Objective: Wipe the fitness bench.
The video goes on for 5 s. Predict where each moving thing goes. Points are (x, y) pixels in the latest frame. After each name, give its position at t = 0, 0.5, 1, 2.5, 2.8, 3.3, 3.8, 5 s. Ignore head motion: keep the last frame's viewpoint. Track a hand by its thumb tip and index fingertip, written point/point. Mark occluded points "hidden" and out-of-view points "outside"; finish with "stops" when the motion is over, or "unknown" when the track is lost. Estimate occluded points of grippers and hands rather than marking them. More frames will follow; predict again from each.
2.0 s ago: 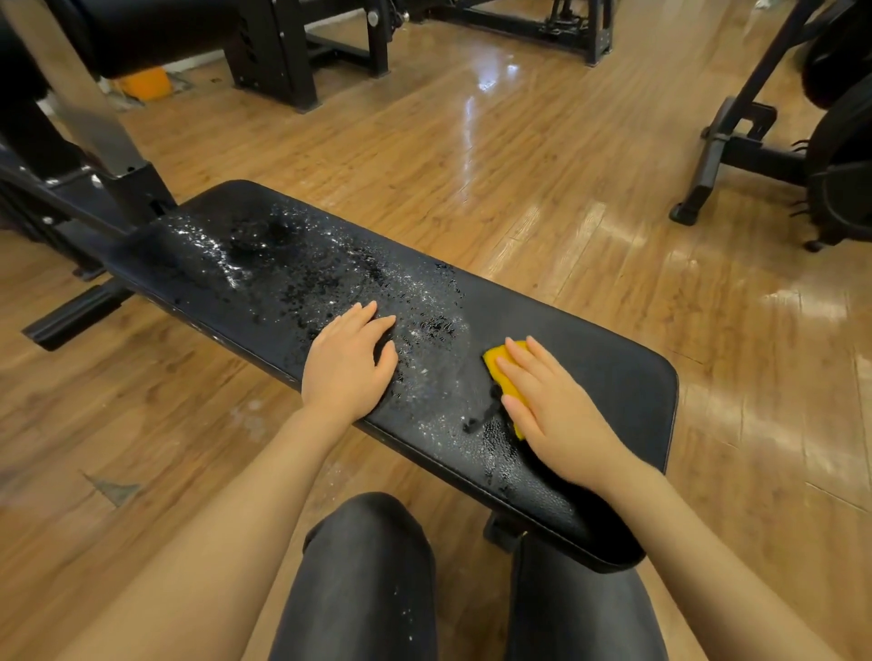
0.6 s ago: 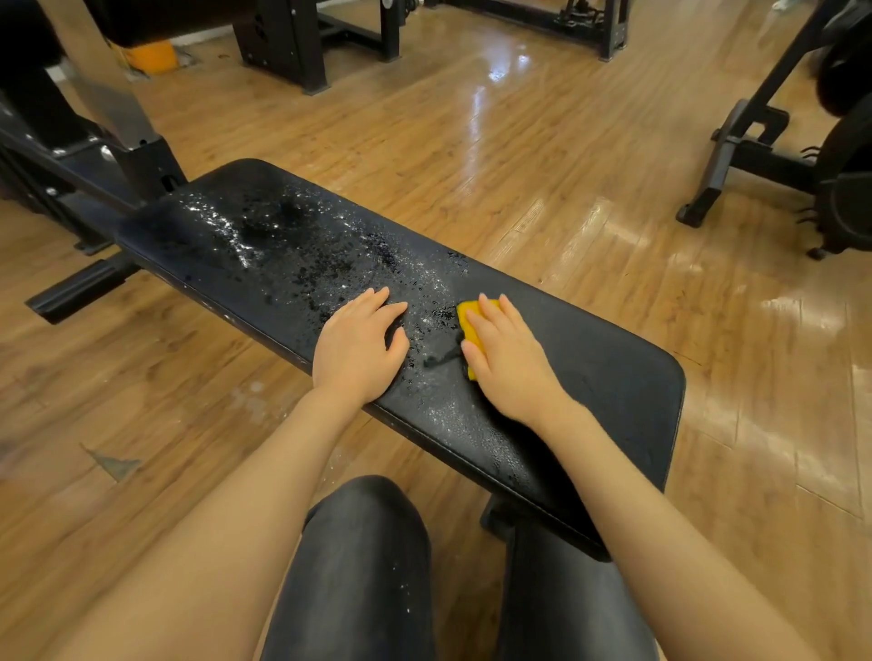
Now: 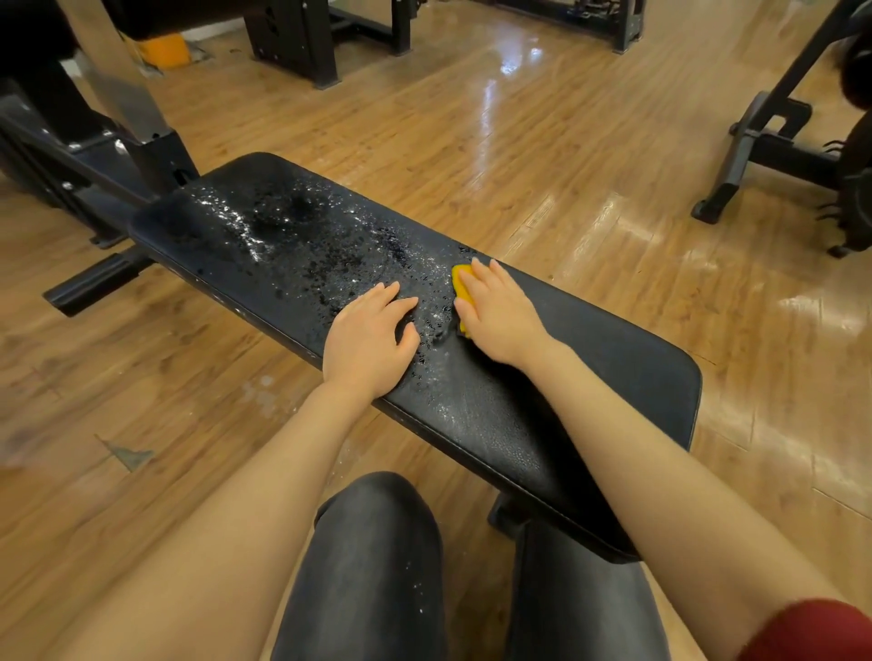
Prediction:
folded yellow cleaning cloth: (471, 297) (500, 454) (468, 335) (489, 333) (488, 337) (442, 361) (411, 392) (386, 376)
left hand: (411, 319)/(412, 294) (408, 318)/(412, 293) (409, 318)/(411, 291) (447, 309)/(444, 276) (499, 348)/(494, 312) (472, 366)/(468, 315) (431, 401)/(436, 372) (406, 385)/(408, 357)
right hand: (458, 298)/(467, 269) (483, 467)/(488, 415) (448, 336)/(457, 298) (531, 330)/(540, 300) (529, 337)/(531, 309) (524, 338)/(530, 309) (521, 338)/(530, 307) (486, 307)/(498, 275)

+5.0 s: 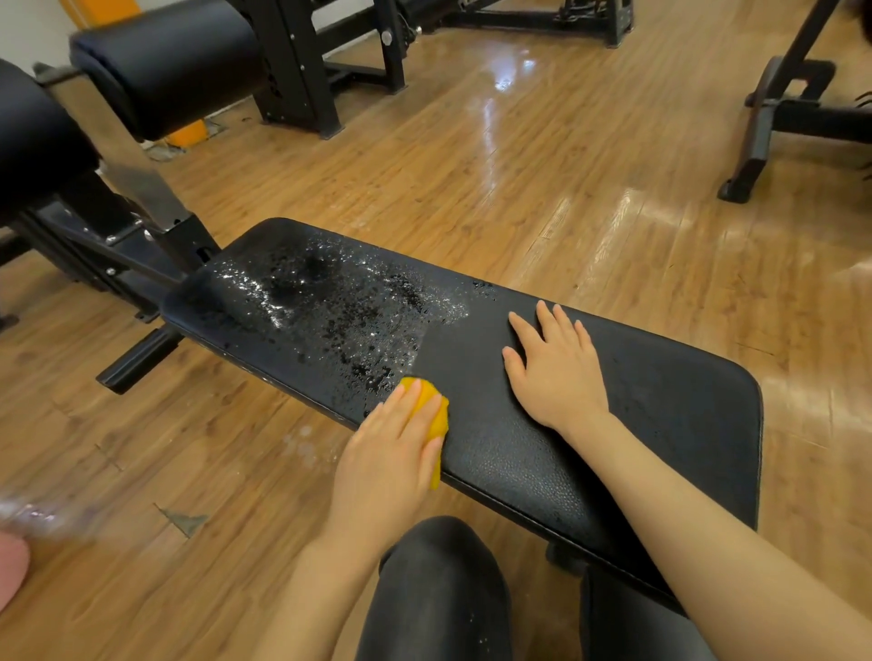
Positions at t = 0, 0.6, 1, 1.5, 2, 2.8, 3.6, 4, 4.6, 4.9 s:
folded yellow cleaning cloth: (414, 431) (426, 388) (429, 358) (421, 398) (465, 321) (449, 358) (422, 397) (423, 321) (359, 352) (403, 396)
left hand: (435, 440)/(435, 407) (452, 401)/(443, 363) (452, 358)/(450, 328) (445, 401)/(447, 373) (485, 321)/(491, 292) (471, 352)/(461, 315) (450, 395)/(442, 361) (441, 319)/(437, 290) (376, 340)/(368, 318) (427, 391)/(419, 364)
right hand: (508, 343)/(516, 307) (508, 344)/(519, 305) (509, 344)/(519, 305) (509, 342)/(531, 302) (508, 342)/(536, 301) (509, 343)/(533, 303) (509, 343)/(532, 301) (507, 344)/(516, 303) (486, 359)/(491, 327) (484, 357)/(489, 324)

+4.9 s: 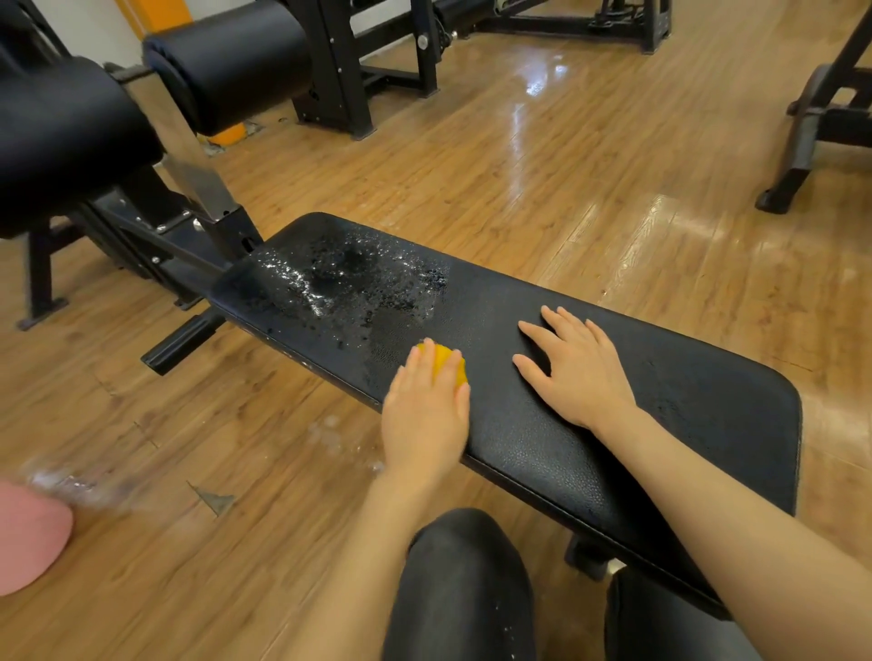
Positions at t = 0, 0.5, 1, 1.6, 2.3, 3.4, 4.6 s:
folded yellow cleaning cloth: (437, 386) (351, 350) (419, 383) (408, 355) (394, 321) (469, 272) (420, 315)
left hand: (462, 382)/(453, 356) (364, 334)/(354, 316) (440, 373)/(436, 346) (431, 354)/(418, 322) (339, 313)/(348, 288) (358, 313)/(371, 289) (358, 309)/(372, 287)
right hand: (518, 352)/(523, 321) (519, 354)/(524, 320) (520, 355)/(525, 320) (521, 353)/(527, 324) (461, 345)/(474, 309) (459, 275)/(488, 270) (399, 324)/(430, 311)

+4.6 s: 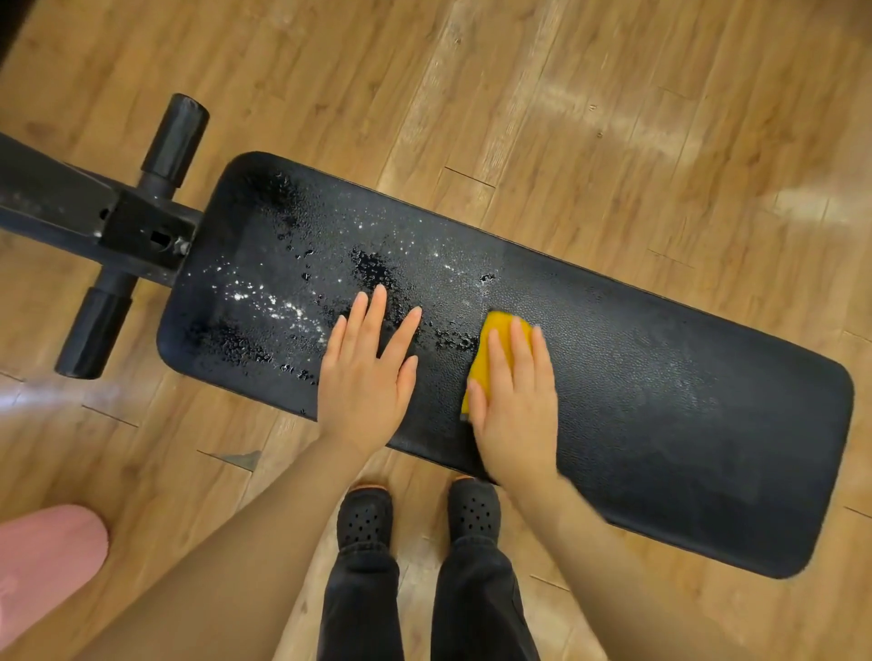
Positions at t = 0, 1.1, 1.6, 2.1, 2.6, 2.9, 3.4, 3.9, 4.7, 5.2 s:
folded yellow cleaning cloth: (499, 365) (480, 291) (489, 287) (476, 405) (469, 346) (457, 342) (434, 399) (439, 306) (441, 347) (396, 224)
left hand: (407, 354)/(406, 307) (406, 353)/(407, 308) (407, 354)/(407, 309) (405, 354)/(406, 310) (389, 355)/(395, 312) (348, 338)/(339, 288) stops
right hand: (471, 375)/(495, 335) (460, 308)/(470, 261) (465, 295)/(482, 254) (447, 413)/(479, 372) (443, 354)/(476, 317) (432, 349)/(462, 311) (409, 408)/(443, 365) (410, 317)/(448, 279) (423, 363)/(439, 318) (385, 233)/(392, 189)

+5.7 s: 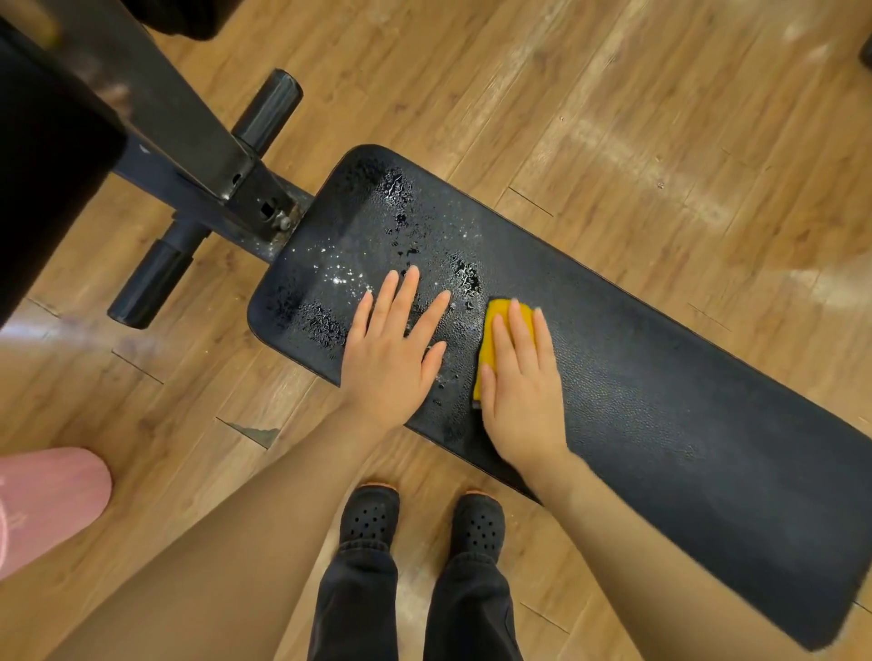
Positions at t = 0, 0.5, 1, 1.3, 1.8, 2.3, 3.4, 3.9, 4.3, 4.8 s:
folded yellow cleaning cloth: (504, 350) (494, 320) (497, 341) (479, 340) (457, 358) (460, 250) (439, 281) (459, 294) (382, 177) (412, 257)
left hand: (434, 340)/(436, 293) (435, 338)/(436, 293) (529, 384)/(522, 323) (487, 370)/(506, 318) (481, 385)/(480, 346) (481, 276)/(482, 230) (455, 309)/(466, 267) (475, 316)/(483, 272) (403, 176)/(393, 141) (433, 273)/(429, 228)
right hand: (483, 360)/(499, 320) (471, 329)/(491, 288) (585, 330)/(600, 298) (552, 306)/(560, 269) (546, 308)/(559, 270) stops

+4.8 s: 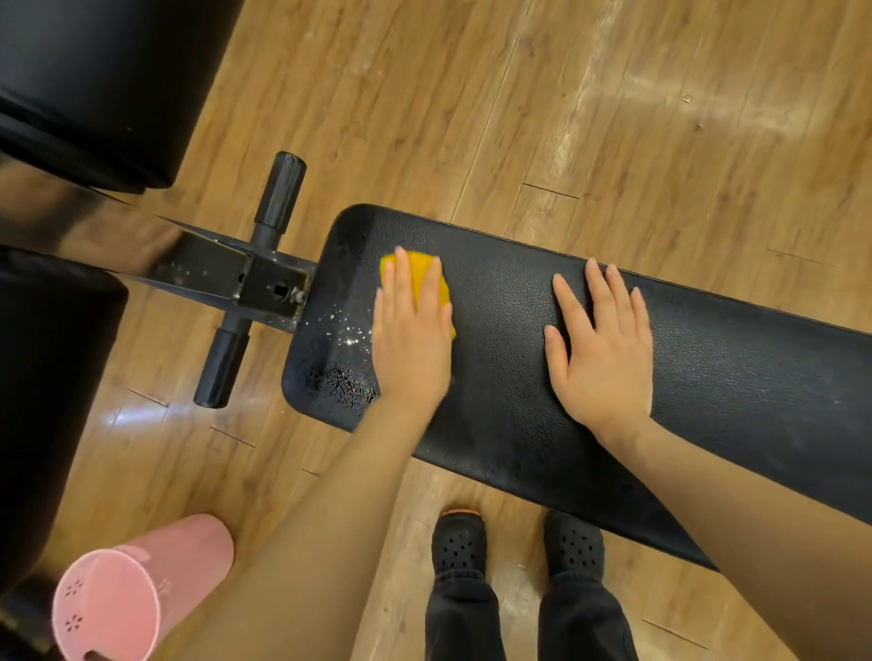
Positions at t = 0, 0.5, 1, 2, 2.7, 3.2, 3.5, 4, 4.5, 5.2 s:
folded yellow cleaning cloth: (416, 298) (454, 436) (429, 350) (417, 419) (394, 383) (394, 412) (376, 334) (386, 424) (360, 333) (330, 343)
left hand: (440, 308)/(426, 265) (482, 454)/(469, 403) (458, 369)/(444, 323) (440, 437)/(434, 388) (420, 404)/(415, 361) (423, 427)/(411, 385) (409, 351)/(396, 313) (422, 437)/(401, 392) (390, 345)/(371, 303) (357, 346)/(338, 305)
right hand: (556, 321)/(568, 274) (556, 320)/(569, 273) (555, 322)/(567, 275) (501, 382)/(515, 332) stops

